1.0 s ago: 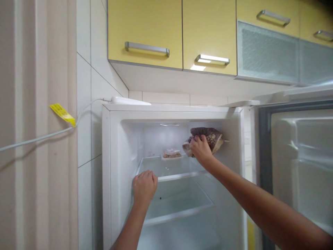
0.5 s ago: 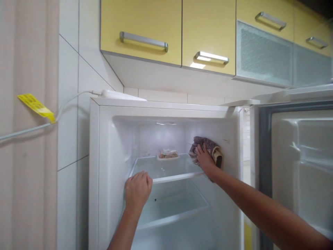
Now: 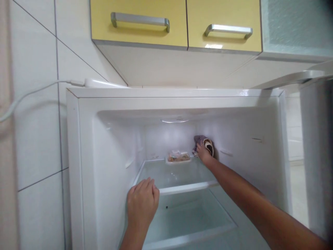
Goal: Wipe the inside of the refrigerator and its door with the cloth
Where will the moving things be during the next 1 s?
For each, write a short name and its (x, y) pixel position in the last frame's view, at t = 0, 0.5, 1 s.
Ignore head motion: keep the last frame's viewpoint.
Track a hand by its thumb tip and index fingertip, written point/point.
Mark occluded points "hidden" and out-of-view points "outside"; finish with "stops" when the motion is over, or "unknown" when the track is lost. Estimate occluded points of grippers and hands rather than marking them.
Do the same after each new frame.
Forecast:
brown and cream cleaning cloth: (205, 146) (211, 149) (228, 142)
right hand: (197, 156)/(195, 152) (203, 159)/(200, 157) (218, 155)/(218, 156)

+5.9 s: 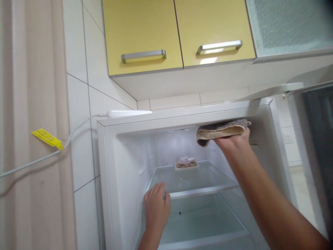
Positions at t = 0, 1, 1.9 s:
brown and cream cleaning cloth: hidden (140, 144) (158, 138)
left hand: (168, 191)/(170, 184) (127, 135)/(136, 121) (148, 133)/(153, 126)

